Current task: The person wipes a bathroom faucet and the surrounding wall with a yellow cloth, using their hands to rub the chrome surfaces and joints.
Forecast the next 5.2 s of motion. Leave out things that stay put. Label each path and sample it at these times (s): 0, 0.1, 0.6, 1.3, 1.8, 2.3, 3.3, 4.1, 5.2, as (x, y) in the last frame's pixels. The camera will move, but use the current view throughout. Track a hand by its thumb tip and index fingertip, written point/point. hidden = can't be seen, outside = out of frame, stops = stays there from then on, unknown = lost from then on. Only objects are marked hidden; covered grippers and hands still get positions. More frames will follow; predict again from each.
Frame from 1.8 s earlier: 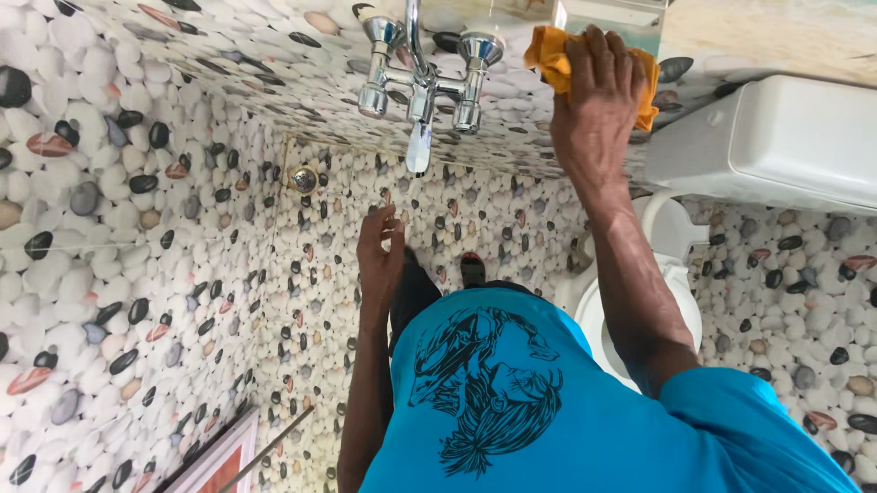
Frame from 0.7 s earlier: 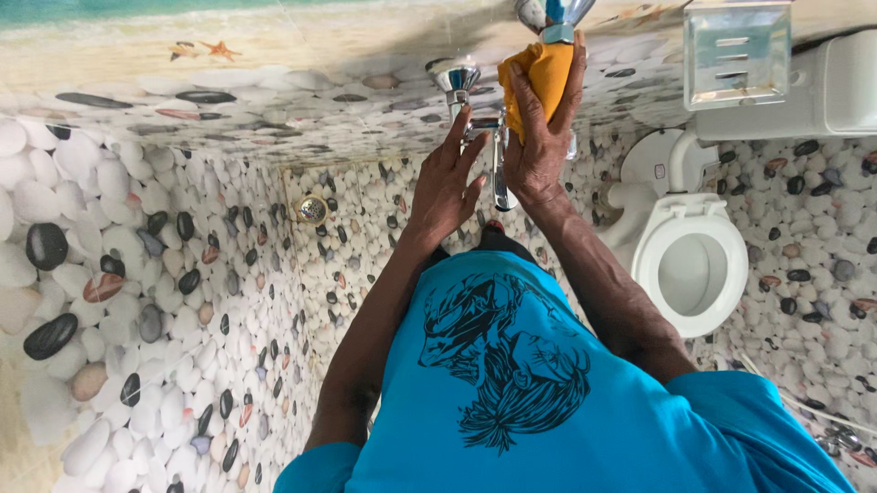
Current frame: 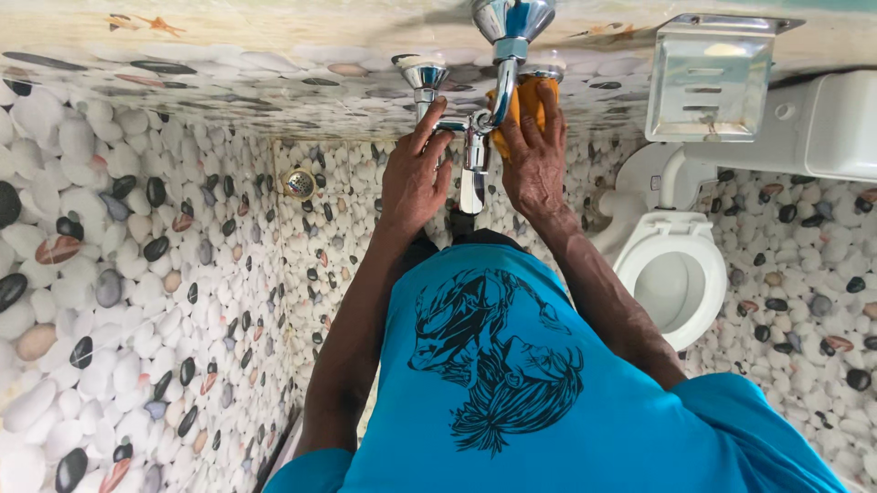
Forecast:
yellow-orange cloth: (526, 107) (530, 111) (531, 157) (513, 181) (542, 118) (498, 153) (487, 95) (495, 162) (401, 116)
left hand: (446, 162)/(447, 135) (447, 162)/(448, 145) (442, 151)/(446, 142) (443, 151)/(449, 140) (435, 149)/(444, 140) (435, 142)/(423, 110) (435, 144)/(392, 105) (435, 138)/(393, 96) (404, 184)/(389, 157)
right hand: (500, 137)/(496, 102) (495, 137)/(498, 106) (538, 192)/(523, 157) (544, 145)/(508, 142) (546, 140)/(548, 103) (488, 189)/(469, 166) (500, 126)/(490, 89) (503, 184)/(484, 160) (396, 161)/(372, 125)

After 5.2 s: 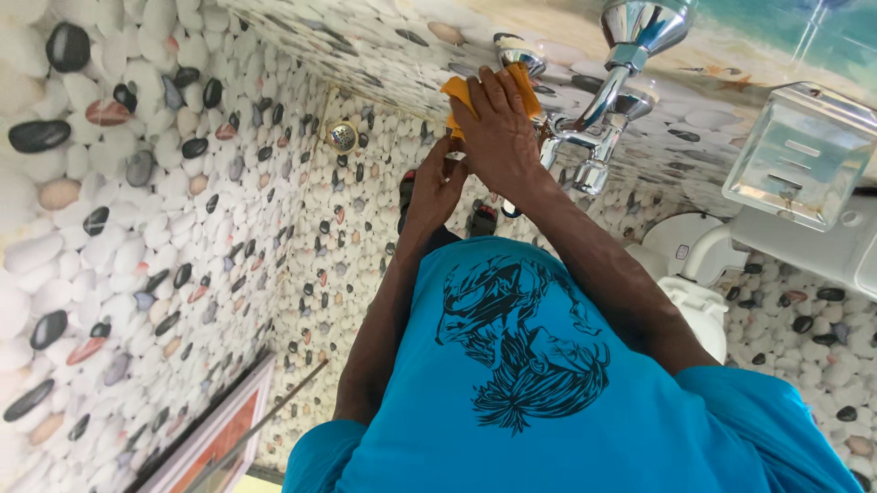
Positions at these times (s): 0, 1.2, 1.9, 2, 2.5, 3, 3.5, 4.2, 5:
yellow-orange cloth: (486, 96) (491, 125) (451, 88) (452, 85) (477, 133) (502, 138) (500, 104) (531, 100) (533, 112)
left hand: (464, 162)/(459, 133) (448, 171)/(466, 145) (433, 98)/(444, 106) (438, 92)/(454, 91) (472, 149)/(480, 149) (484, 116)/(503, 129) (504, 114)/(517, 113) (516, 134)/(543, 108) (509, 147)/(526, 112)
right hand: (466, 136)/(457, 95) (461, 157)/(462, 114) (524, 158)/(544, 141) (564, 171)/(589, 153) (588, 159)/(628, 138) (596, 154)/(626, 141) (598, 159)/(626, 148) (586, 161)/(606, 156) (591, 157)/(595, 154)

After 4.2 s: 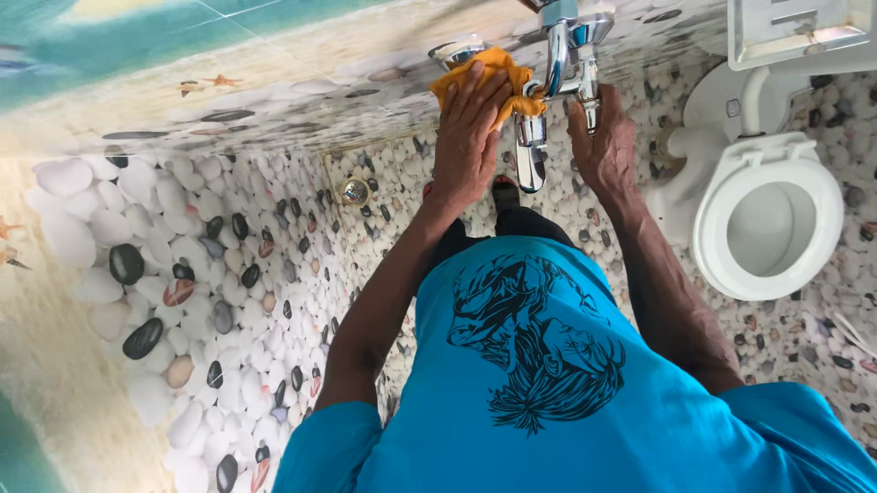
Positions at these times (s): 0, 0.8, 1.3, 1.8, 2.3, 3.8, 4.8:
yellow-orange cloth: (488, 86) (497, 100) (503, 145) (539, 145) (534, 150) (473, 111) (485, 102)
left hand: (491, 124)/(503, 87) (492, 142)/(491, 104) (522, 174)/(517, 162) (538, 175)/(546, 141) (527, 182)/(529, 145) (441, 115)/(461, 106) (523, 129)/(507, 93)
right hand: (570, 109)/(586, 90) (573, 104)/(575, 95) (575, 109)/(579, 100) (575, 95)/(580, 76) (576, 90)/(574, 77) (572, 103)/(568, 90) (574, 107)/(576, 98)

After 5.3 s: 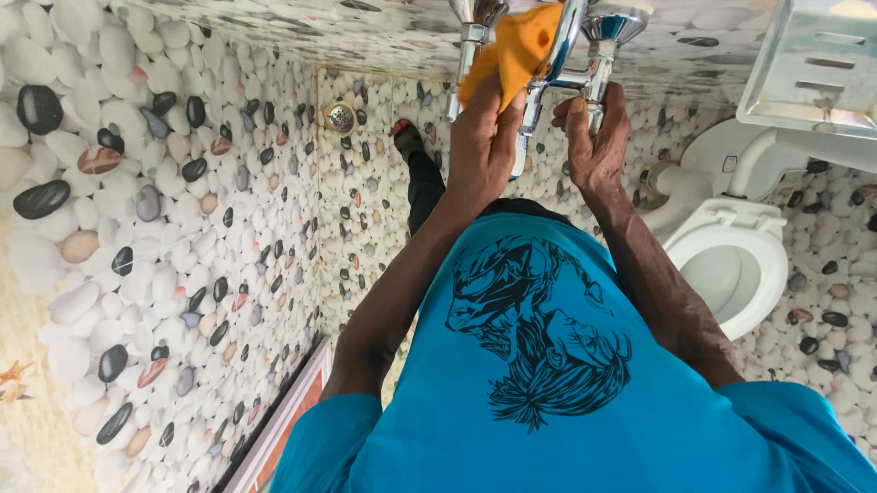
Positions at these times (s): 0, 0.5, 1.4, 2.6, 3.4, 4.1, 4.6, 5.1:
yellow-orange cloth: (515, 52) (533, 43) (658, 32) (586, 25) (566, 91) (530, 69) (500, 124) (482, 52)
left hand: (524, 98)/(529, 75) (520, 80)/(531, 78) (623, 67)/(631, 36) (531, 47)/(546, 68) (536, 127)/(563, 99) (518, 112)/(521, 59) (457, 146)/(479, 100) (446, 85)/(458, 44)
right hand: (576, 99)/(581, 95) (575, 104)/(579, 101) (582, 103)/(596, 75) (584, 103)/(588, 98) (579, 111)/(600, 86) (583, 107)/(588, 102) stops

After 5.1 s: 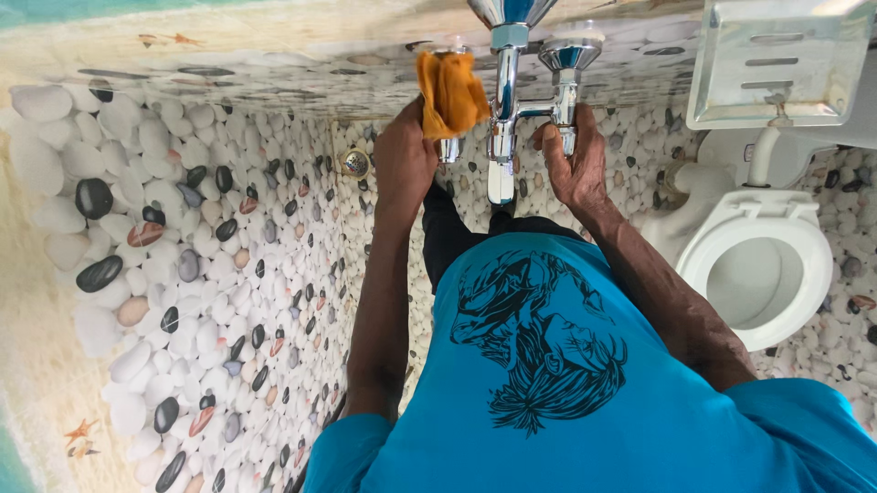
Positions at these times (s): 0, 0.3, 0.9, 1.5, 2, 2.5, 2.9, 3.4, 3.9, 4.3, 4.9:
yellow-orange cloth: (451, 93) (459, 108) (435, 138) (453, 89) (455, 75) (473, 85) (486, 104) (490, 99) (413, 74) (455, 124) (446, 117)
left hand: (424, 127)/(428, 90) (430, 145)/(429, 104) (419, 171)/(416, 144) (442, 131)/(422, 84) (446, 92)/(415, 56) (470, 113)/(434, 64) (492, 124)/(481, 81) (497, 119)/(496, 77) (438, 90)/(444, 92) (438, 139)/(457, 124) (453, 155)/(453, 145)

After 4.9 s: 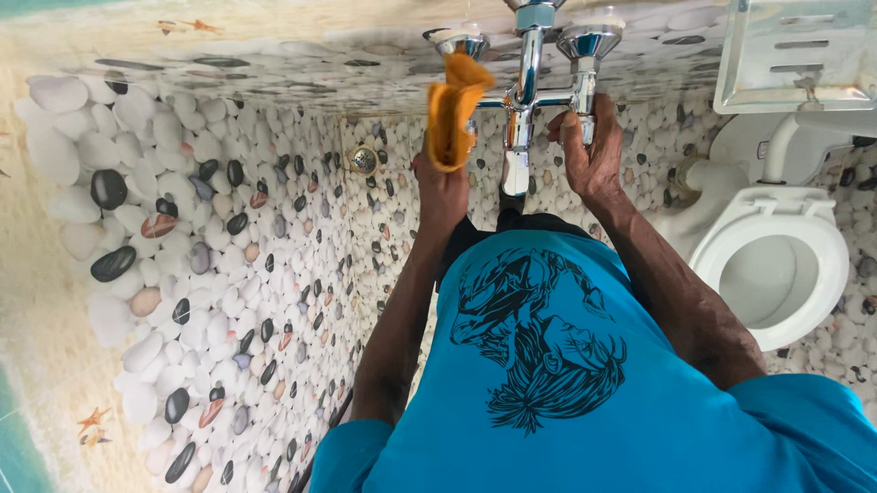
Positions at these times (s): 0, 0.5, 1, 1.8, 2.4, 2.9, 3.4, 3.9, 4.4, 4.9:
yellow-orange cloth: (454, 110) (501, 105) (547, 153) (592, 51) (588, 65) (608, 81) (636, 92) (606, 59) (622, 70) (556, 57)
left hand: (460, 147)/(460, 137) (514, 136)/(504, 88) (519, 194)/(532, 136) (590, 99)/(604, 51) (528, 132)/(536, 106) (495, 102)/(493, 66) (493, 106)/(491, 71) (500, 122)/(494, 79) stops
right hand: (567, 116)/(571, 112) (569, 115)/(572, 111) (565, 123)/(578, 108) (602, 106)/(610, 70) (564, 91)/(607, 62) (611, 51)/(567, 59) (608, 79)/(654, 39) (577, 83)/(608, 74) (593, 101)/(607, 89) (569, 71)/(567, 79)

